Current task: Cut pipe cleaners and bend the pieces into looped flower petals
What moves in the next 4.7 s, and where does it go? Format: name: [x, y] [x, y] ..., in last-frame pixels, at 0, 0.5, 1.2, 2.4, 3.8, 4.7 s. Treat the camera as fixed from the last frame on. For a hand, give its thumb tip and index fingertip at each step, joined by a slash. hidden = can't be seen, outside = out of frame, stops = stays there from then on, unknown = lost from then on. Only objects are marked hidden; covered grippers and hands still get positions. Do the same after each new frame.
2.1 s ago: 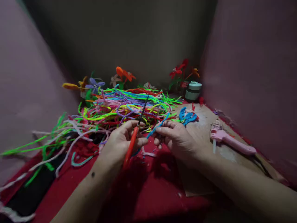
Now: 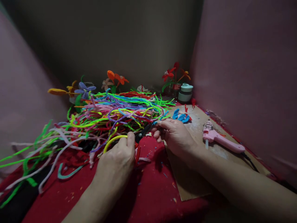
scissors with red and yellow handles: [137, 136] [127, 127] [135, 130] [139, 131] [125, 131] [139, 137]
long blue pipe cleaner: [154, 123] [146, 130] [146, 136] [145, 136] [147, 131] [144, 129]
left hand: [125, 148]/[131, 134] [132, 139]/[128, 124] [147, 145]/[139, 130] [133, 147]/[138, 129] [127, 146]/[127, 129] [129, 146]/[133, 134]
right hand: [157, 124]/[157, 129] [157, 125]/[155, 130] [149, 130]/[148, 133] [146, 138]/[150, 137] [154, 124]/[155, 127] [157, 124]/[156, 127]

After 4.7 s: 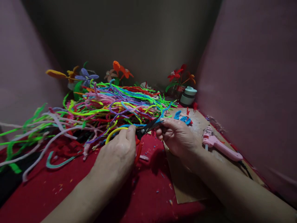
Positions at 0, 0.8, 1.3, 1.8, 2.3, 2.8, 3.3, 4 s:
long blue pipe cleaner: [148, 125] [144, 126] [143, 126] [143, 128] [143, 128] [144, 128] [141, 126] [142, 127]
left hand: [129, 141]/[133, 130] [128, 140]/[132, 130] [126, 140]/[131, 129] [127, 141]/[132, 131] [126, 142]/[132, 132] [126, 143]/[133, 135] [126, 143]/[132, 138] [126, 144]/[134, 135]
right hand: [162, 122]/[160, 125] [161, 125]/[159, 124] [161, 125]/[159, 125] [160, 127]/[162, 125] [160, 129]/[163, 127] [160, 127]/[163, 127] [161, 122]/[160, 125] [161, 125]/[160, 127]

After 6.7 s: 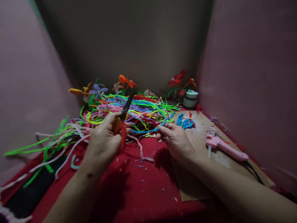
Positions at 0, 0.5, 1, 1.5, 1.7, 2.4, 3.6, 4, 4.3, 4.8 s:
scissors with red and yellow handles: [123, 118] [142, 125] [140, 126] [126, 121] [135, 129] [140, 135] [141, 136] [141, 137] [141, 137] [144, 139]
long blue pipe cleaner: [148, 131] [152, 135] [150, 136] [148, 127] [151, 126] [145, 127] [157, 126] [157, 127] [156, 127] [147, 128]
left hand: [130, 128]/[126, 116] [153, 134]/[147, 124] [149, 135]/[144, 124] [126, 132]/[125, 111] [131, 139]/[135, 123] [130, 143]/[135, 130] [129, 141]/[136, 130] [129, 143]/[135, 131] [130, 143]/[136, 132] [137, 146]/[142, 138]
right hand: [158, 126]/[160, 129] [154, 132]/[153, 136] [153, 135]/[154, 139] [158, 124]/[160, 129] [159, 123]/[160, 128] [160, 123]/[159, 128] [160, 125]/[161, 129] [161, 126]/[162, 129] [161, 126]/[162, 130] [163, 124]/[163, 127]

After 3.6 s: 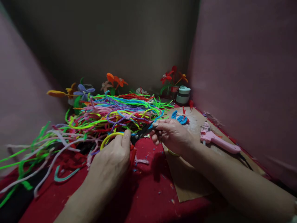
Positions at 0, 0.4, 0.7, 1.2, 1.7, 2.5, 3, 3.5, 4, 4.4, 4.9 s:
scissors with red and yellow handles: [134, 138] [133, 139] [133, 139] [137, 141] [144, 153] [142, 155] stops
long blue pipe cleaner: [149, 127] [149, 128] [148, 128] [139, 129] [138, 130] [99, 151] [113, 139] [110, 137] [109, 136] [111, 133] [119, 127]
left hand: [120, 145]/[128, 132] [120, 147]/[127, 134] [121, 147]/[128, 134] [129, 150]/[135, 140] [138, 154]/[141, 144] [146, 141]/[144, 142] [136, 135]/[134, 140] [129, 133]/[125, 140] [128, 132]/[132, 134] [110, 126]/[113, 130] [99, 124]/[105, 125]
right hand: [153, 126]/[153, 130] [153, 126]/[154, 130] [153, 127]/[155, 130] [155, 123]/[156, 127] [155, 124]/[157, 124] [146, 132]/[150, 138] [151, 126]/[152, 131] [151, 129]/[150, 137] [156, 123]/[157, 123] [159, 119]/[157, 120] [159, 121]/[157, 114]

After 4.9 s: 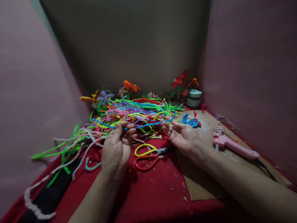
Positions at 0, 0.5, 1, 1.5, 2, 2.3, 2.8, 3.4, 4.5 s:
long blue pipe cleaner: [136, 127] [153, 134] [159, 142] [149, 137] [140, 140] [140, 140] [144, 130] [144, 127] [143, 131]
left hand: [121, 123]/[126, 124] [149, 131]/[147, 129] [161, 131]/[159, 124] [151, 123]/[153, 128] [139, 120]/[139, 131] [133, 117]/[132, 129] [158, 136]/[159, 139] [156, 136]/[156, 139] [151, 131]/[147, 134]
right hand: [170, 123]/[169, 116] [160, 131]/[158, 134] [158, 150]/[158, 158] [153, 143]/[155, 149] [151, 155]/[158, 162] [151, 156]/[155, 163] [156, 141]/[157, 148] [156, 148]/[155, 151] [157, 141]/[154, 147]

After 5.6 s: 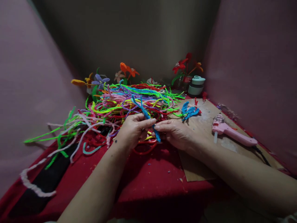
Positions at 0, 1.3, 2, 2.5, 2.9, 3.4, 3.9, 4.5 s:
long blue pipe cleaner: [147, 116] [154, 119] [157, 129] [154, 124] [153, 122] [154, 121] [154, 127] [154, 128]
left hand: [157, 120]/[149, 125] [155, 129]/[151, 133] [154, 125]/[157, 123] [159, 126]/[154, 133] [152, 119]/[149, 125] [152, 124]/[151, 127] [155, 127]/[151, 132] [155, 125]/[153, 130]
right hand: [155, 129]/[154, 131] [157, 130]/[159, 136] [159, 123]/[156, 125] [158, 129]/[158, 135] [156, 125]/[157, 132] [156, 127]/[156, 133] [156, 124]/[157, 128] [154, 130]/[153, 132]

